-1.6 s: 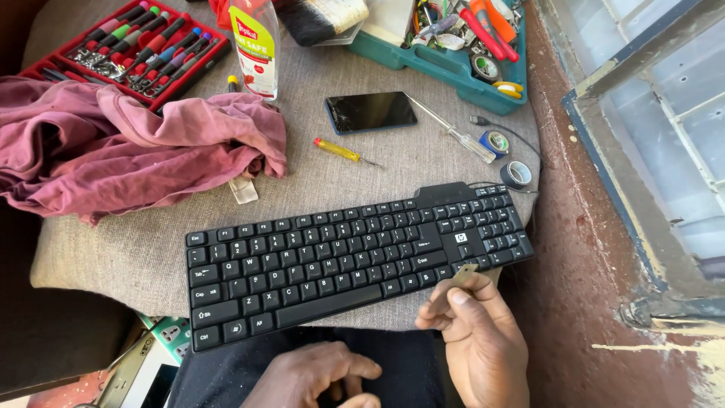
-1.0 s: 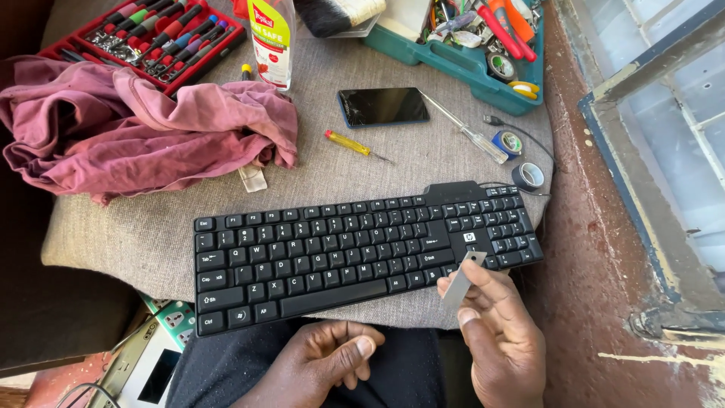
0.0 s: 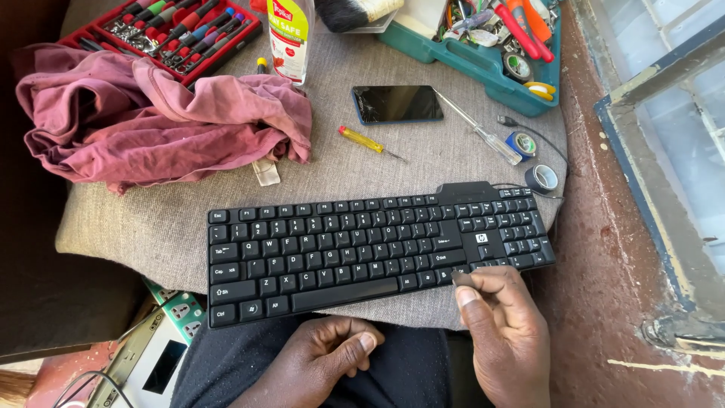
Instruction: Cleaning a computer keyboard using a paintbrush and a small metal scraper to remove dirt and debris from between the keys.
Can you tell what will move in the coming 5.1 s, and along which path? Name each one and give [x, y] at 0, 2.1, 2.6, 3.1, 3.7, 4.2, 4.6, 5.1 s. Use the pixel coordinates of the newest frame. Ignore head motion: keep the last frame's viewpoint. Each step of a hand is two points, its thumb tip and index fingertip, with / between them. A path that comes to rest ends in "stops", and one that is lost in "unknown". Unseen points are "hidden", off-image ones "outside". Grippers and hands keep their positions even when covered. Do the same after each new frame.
small flat metal scraper blade: [460, 279] [420, 162] stops
clear-handled long screwdriver: [480, 131] [489, 92] [434, 342] [550, 307] [548, 286] [537, 253] [522, 245] [512, 233]
left hand: [372, 337]/[378, 350] [381, 357]/[385, 355] unknown
right hand: [464, 295]/[458, 292] [498, 121]/[499, 119] [447, 345]/[448, 337] [499, 296]/[492, 274] [504, 273]/[496, 261] [499, 256]/[481, 260] [481, 250]/[468, 256] [466, 242]/[459, 247]

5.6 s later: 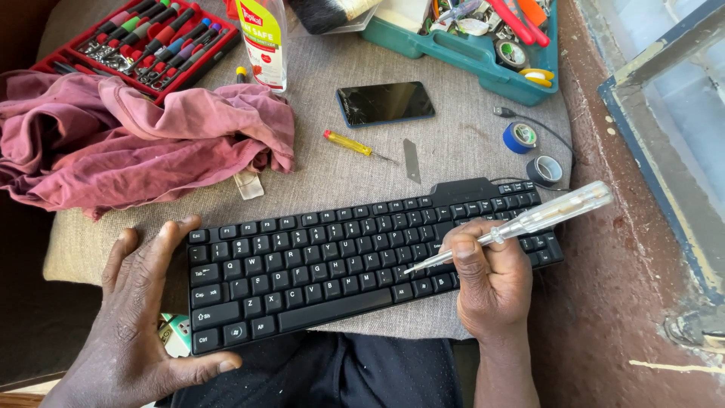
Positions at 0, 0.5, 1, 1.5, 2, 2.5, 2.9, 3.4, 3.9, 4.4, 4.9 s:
small flat metal scraper blade: [411, 161] [411, 161] [411, 161] [398, 153] [476, 131] [464, 285] [471, 294] [493, 294] [467, 280] [483, 282] [456, 278]
clear-handled long screwdriver: [510, 230] [514, 115] [441, 131] [444, 141] stops
black computer keyboard: [377, 260] [380, 259] [373, 249] [377, 247] [376, 264] [389, 264] stops
left hand: [236, 365]/[174, 225] [224, 335]/[168, 201] [220, 315]/[187, 180] [223, 306]/[183, 200] [260, 363]/[193, 232] [269, 365]/[220, 244] [269, 368]/[224, 249] [270, 369]/[220, 247] [268, 368]/[210, 243] stops
right hand: [465, 242]/[459, 248] [503, 127]/[497, 123] [437, 141]/[451, 143] [406, 172]/[409, 158] [475, 158]/[479, 157] [472, 294]/[464, 283] [472, 299]/[479, 288] [494, 295]/[489, 258] [461, 319]/[466, 280] [485, 283]/[485, 275] [457, 273]/[468, 266]

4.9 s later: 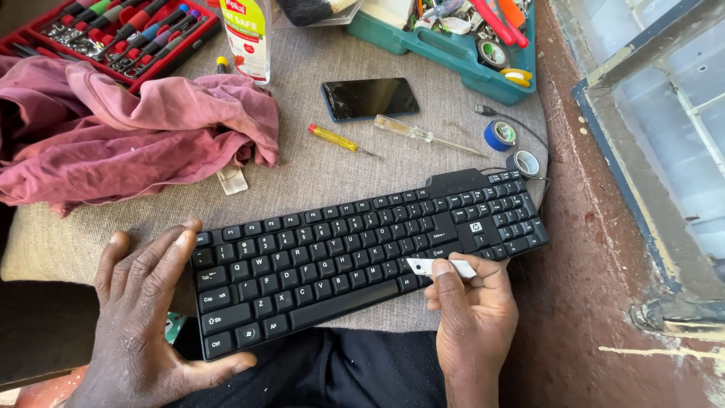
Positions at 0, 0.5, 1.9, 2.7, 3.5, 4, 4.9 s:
small flat metal scraper blade: [441, 267] [437, 267] [429, 265] [434, 280] [429, 281] [430, 276] [422, 280]
right hand: [442, 263]/[452, 256] [438, 266]/[450, 258] [429, 265]/[442, 256] [429, 276]/[441, 272] [425, 276]/[437, 275] [425, 273]/[440, 274] [420, 274]/[435, 278]

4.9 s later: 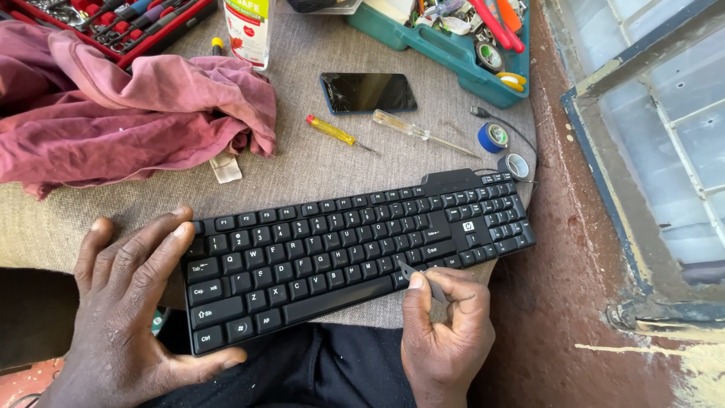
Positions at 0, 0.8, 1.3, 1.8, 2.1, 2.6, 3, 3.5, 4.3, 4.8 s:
small flat metal scraper blade: [421, 281] [430, 273] [424, 268] [423, 265] [428, 261] [430, 266] [432, 267] [430, 266] [459, 268] [425, 267]
right hand: [420, 276]/[435, 280] [426, 273]/[442, 276] [421, 266]/[434, 266] [423, 262]/[436, 260] [426, 259]/[442, 256] [431, 262]/[453, 260] [433, 264]/[452, 261] [433, 262]/[452, 261] [462, 265]/[480, 267] [426, 266]/[446, 260]

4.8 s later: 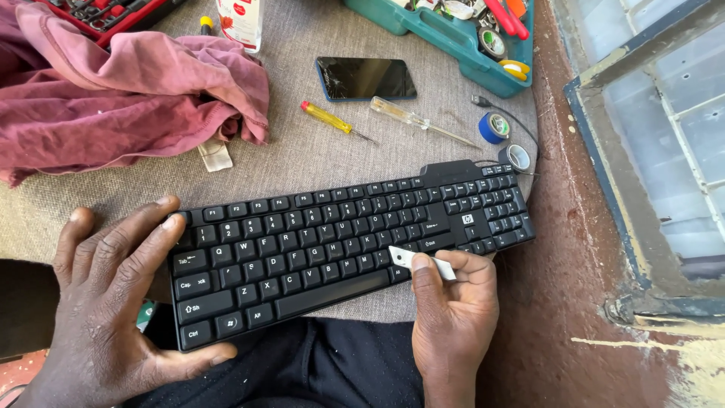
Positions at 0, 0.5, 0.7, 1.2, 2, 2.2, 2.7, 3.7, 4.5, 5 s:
small flat metal scraper blade: [421, 263] [430, 263] [426, 261] [429, 260] [421, 269] [412, 269] stops
right hand: [422, 261]/[443, 256] [428, 260]/[446, 258] [424, 260]/[444, 257] [427, 259]/[447, 255] [423, 268]/[443, 266] [411, 269]/[431, 265] [410, 265]/[429, 261] [407, 265]/[426, 260] [407, 265]/[427, 262] [413, 267]/[433, 263]

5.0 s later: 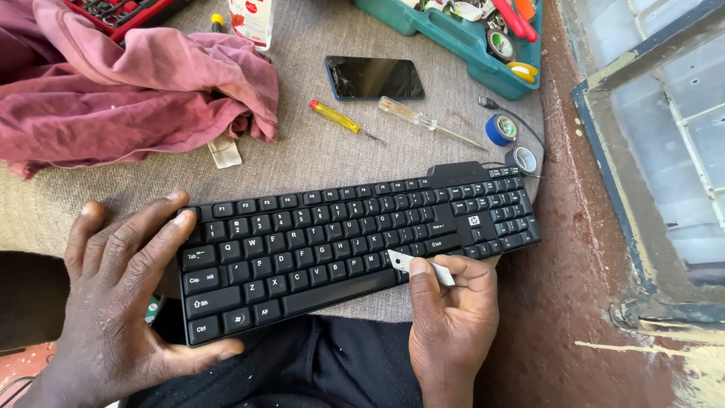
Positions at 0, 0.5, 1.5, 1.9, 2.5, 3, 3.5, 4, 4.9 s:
small flat metal scraper blade: [420, 266] [415, 264] [400, 270] [380, 276] [375, 278] [371, 277] [378, 278] [370, 276] [361, 280]
right hand: [421, 266]/[442, 263] [416, 265]/[435, 262] [398, 268]/[419, 266] [379, 277]/[401, 275] [373, 276]/[393, 275] [369, 278]/[390, 275] [375, 275]/[396, 273] [368, 275]/[388, 270] [358, 279]/[380, 279]

